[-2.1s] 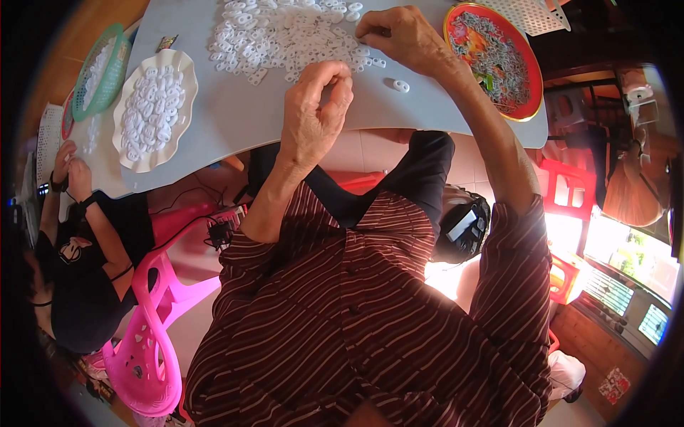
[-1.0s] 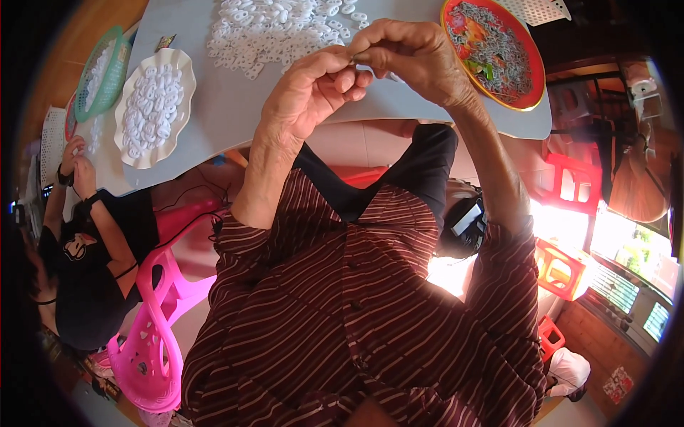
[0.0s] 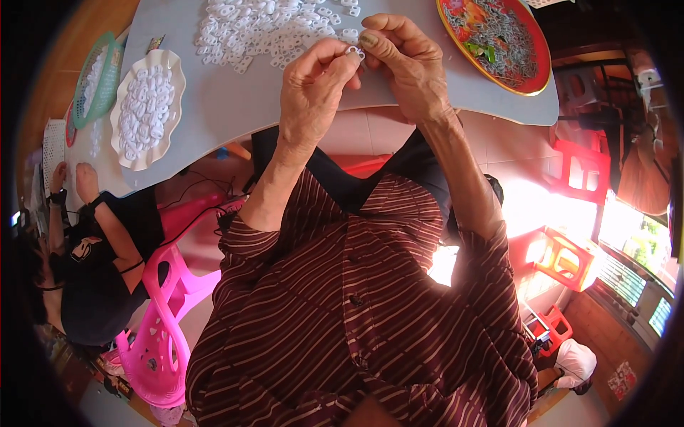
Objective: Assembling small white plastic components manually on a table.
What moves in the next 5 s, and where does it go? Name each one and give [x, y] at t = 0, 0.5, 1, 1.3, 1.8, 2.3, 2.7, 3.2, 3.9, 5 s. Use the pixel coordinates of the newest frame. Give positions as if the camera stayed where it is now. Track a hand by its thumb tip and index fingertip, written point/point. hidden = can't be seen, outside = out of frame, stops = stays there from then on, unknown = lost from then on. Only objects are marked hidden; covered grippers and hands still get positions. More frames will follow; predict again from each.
white oval plastic piece: [388, 60] [388, 60] [388, 60] [388, 60] [388, 60] [388, 60] [388, 60] [409, 28] [403, 34] [411, 29]
flat white plastic plate with holes: [356, 52] [357, 53] [355, 54] [356, 54] [357, 55] [391, 49] [416, 46] [418, 45] [402, 39] [395, 42]
left hand: [354, 57]/[357, 63] [356, 58]/[357, 63] [357, 61]/[353, 69] [358, 60]/[360, 62] [356, 59]/[356, 61] [347, 48]/[350, 45] [373, 41]/[393, 22] [392, 33]/[398, 21] [386, 38]/[390, 31] [382, 20]/[385, 12]
right hand: [368, 39]/[365, 28] [367, 40]/[367, 28] [362, 45]/[359, 49] [363, 42]/[362, 54] [364, 42]/[359, 52] [412, 25]/[403, 28] [426, 42]/[417, 38] [426, 43]/[417, 38] [417, 36]/[407, 33] [405, 43]/[405, 26]

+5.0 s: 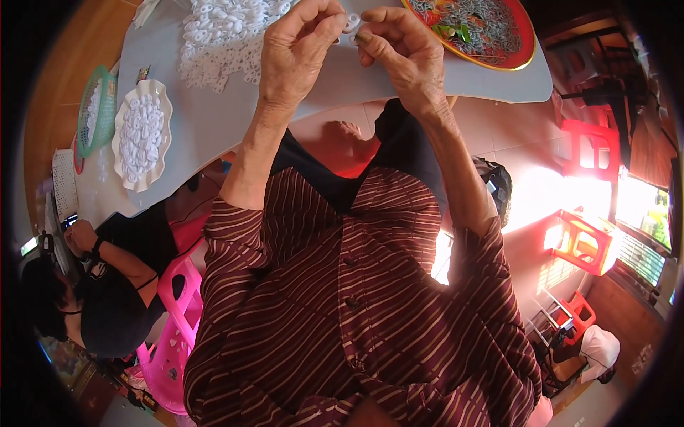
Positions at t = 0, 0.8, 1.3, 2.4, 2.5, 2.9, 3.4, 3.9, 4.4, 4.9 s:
white oval plastic piece: [352, 22] [350, 28] [359, 28] [353, 32] [352, 35] [353, 40] [354, 34] [355, 43] stops
flat white plastic plate with holes: [356, 38] [357, 42] [357, 38] [352, 45] [353, 46] [353, 50] [353, 41] [354, 50] stops
left hand: [337, 19]/[341, 11] [338, 23]/[343, 15] [343, 24]/[346, 16] [342, 31]/[342, 37] [342, 32]/[342, 40] [342, 35]/[342, 46] [343, 32]/[344, 37] [345, 39]/[345, 44] [335, 36]/[340, 47] [340, 38]/[342, 49]
right hand: [365, 37]/[365, 20] [363, 41]/[363, 20] [366, 39]/[367, 20] [350, 57]/[352, 28] [349, 57]/[351, 29] [348, 57]/[349, 36] [356, 51]/[355, 25] [356, 60]/[355, 29] [345, 61]/[348, 36] [344, 59]/[351, 43]

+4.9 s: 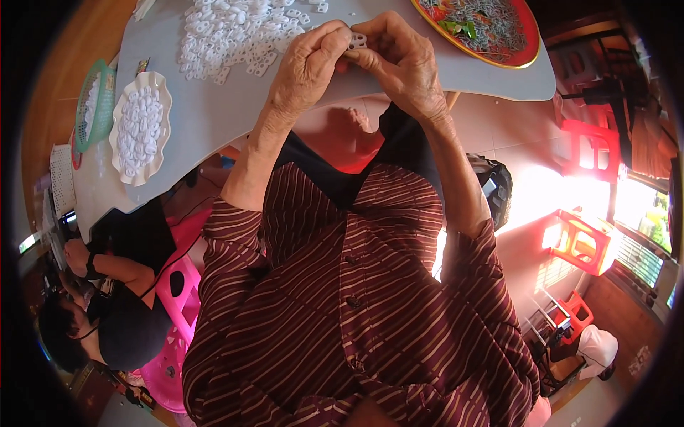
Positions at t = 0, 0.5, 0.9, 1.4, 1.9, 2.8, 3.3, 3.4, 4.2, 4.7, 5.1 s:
flat white plastic plate with holes: hidden hidden hidden hidden hidden hidden [324, 9] [326, 9] [331, 31] [332, 41] [329, 44]
left hand: [347, 31]/[347, 43] [348, 29]/[347, 44] [348, 32]/[346, 48] [350, 31]/[352, 47] [348, 33]/[354, 48] [344, 44]/[348, 53] [329, 42]/[337, 54] [334, 43]/[340, 56] [312, 27]/[329, 34] [328, 42]/[334, 47] [325, 46]/[332, 50]
right hand: [350, 52]/[357, 36] [351, 49]/[361, 37] [351, 51]/[361, 40] [352, 51]/[364, 40] [355, 49]/[362, 40] outside outside [335, 6]/[327, 1] [344, 27]/[335, 20] outside outside

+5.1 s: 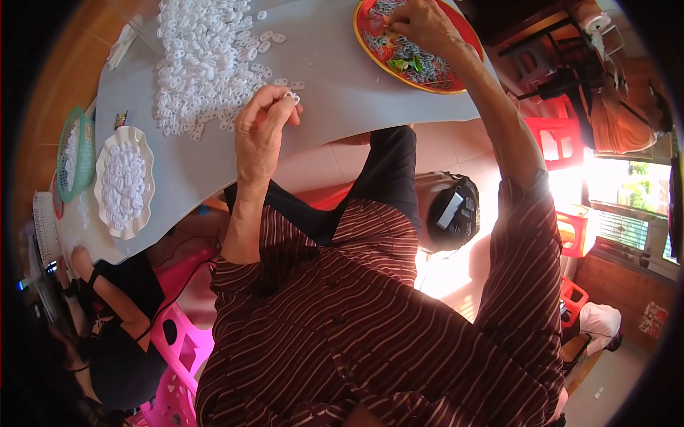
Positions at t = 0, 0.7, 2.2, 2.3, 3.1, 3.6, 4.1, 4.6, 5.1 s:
flat white plastic plate with holes: [292, 97] [292, 95] [299, 94] [299, 94] [305, 87] [305, 79] [303, 82] stops
white oval plastic piece: hidden hidden hidden hidden hidden [288, 35] [302, 67] [305, 73] [301, 76]
small metal spring: hidden [315, 65] [296, 92] [296, 92] hidden hidden hidden hidden hidden
left hand: [288, 99]/[295, 102] [291, 97]/[294, 99] [299, 99]/[300, 103] [300, 99]/[300, 102] [266, 42]/[270, 30] [283, 42]/[285, 37] [294, 64]/[298, 79] [301, 70]/[293, 88] [291, 76]/[293, 83]
right hand: [393, 25]/[396, 22] [325, 64]/[321, 61] [301, 86]/[306, 91] [302, 85]/[307, 91] [310, 85]/[309, 84] [309, 81]/[308, 82] [311, 79]/[315, 64] [311, 83]/[310, 66] [300, 97]/[300, 71]

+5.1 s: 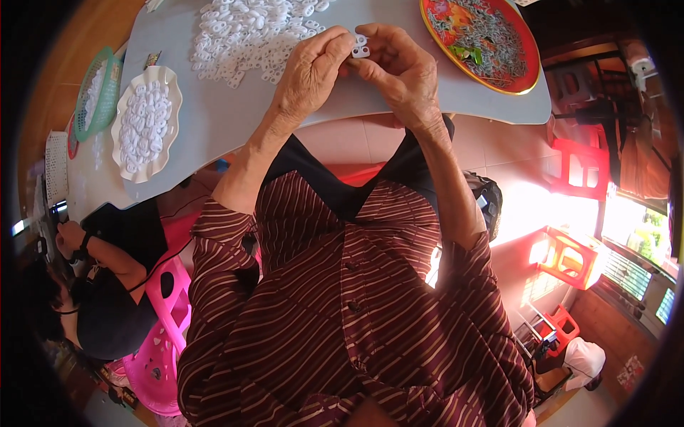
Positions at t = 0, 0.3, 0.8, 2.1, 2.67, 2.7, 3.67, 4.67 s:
white oval plastic piece: [360, 41] [361, 42] [363, 45] [366, 52] [369, 56] [369, 56] hidden hidden
left hand: [351, 37]/[349, 47] [353, 38]/[351, 47] [355, 40]/[351, 51] [353, 44]/[347, 56] [358, 52]/[354, 63] [358, 51]/[354, 62] [361, 51]/[364, 63] [321, 43]/[331, 46]
right hand: [356, 61]/[361, 35] [357, 62]/[360, 36] [358, 61]/[359, 39] [353, 64]/[365, 49] [358, 65]/[367, 56] [358, 64]/[366, 56] outside [348, 14]/[343, 7]

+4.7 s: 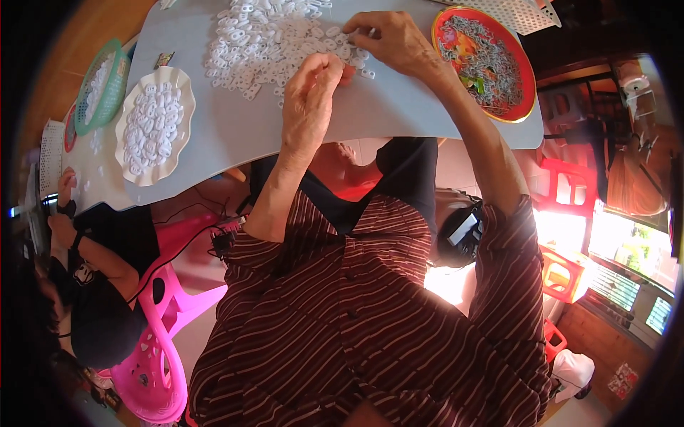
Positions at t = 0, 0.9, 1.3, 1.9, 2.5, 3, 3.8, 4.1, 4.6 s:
flat white plastic plate with holes: hidden hidden hidden hidden [346, 53] [358, 63] [359, 77] [359, 77] [362, 81]
left hand: [337, 65]/[345, 68] [336, 64]/[346, 69] [328, 62]/[340, 69] [332, 61]/[343, 69] [344, 59]/[343, 56] [350, 61]/[357, 67] [349, 71]/[358, 76] [350, 73]/[359, 78] [353, 77]/[362, 81]
right hand: [361, 37]/[356, 29] [344, 42]/[341, 37] [342, 41]/[338, 37] [345, 40]/[342, 35] [359, 51]/[353, 40] [365, 56]/[356, 56] [465, 47]/[467, 44] [470, 35]/[469, 32] [459, 34]/[454, 28]

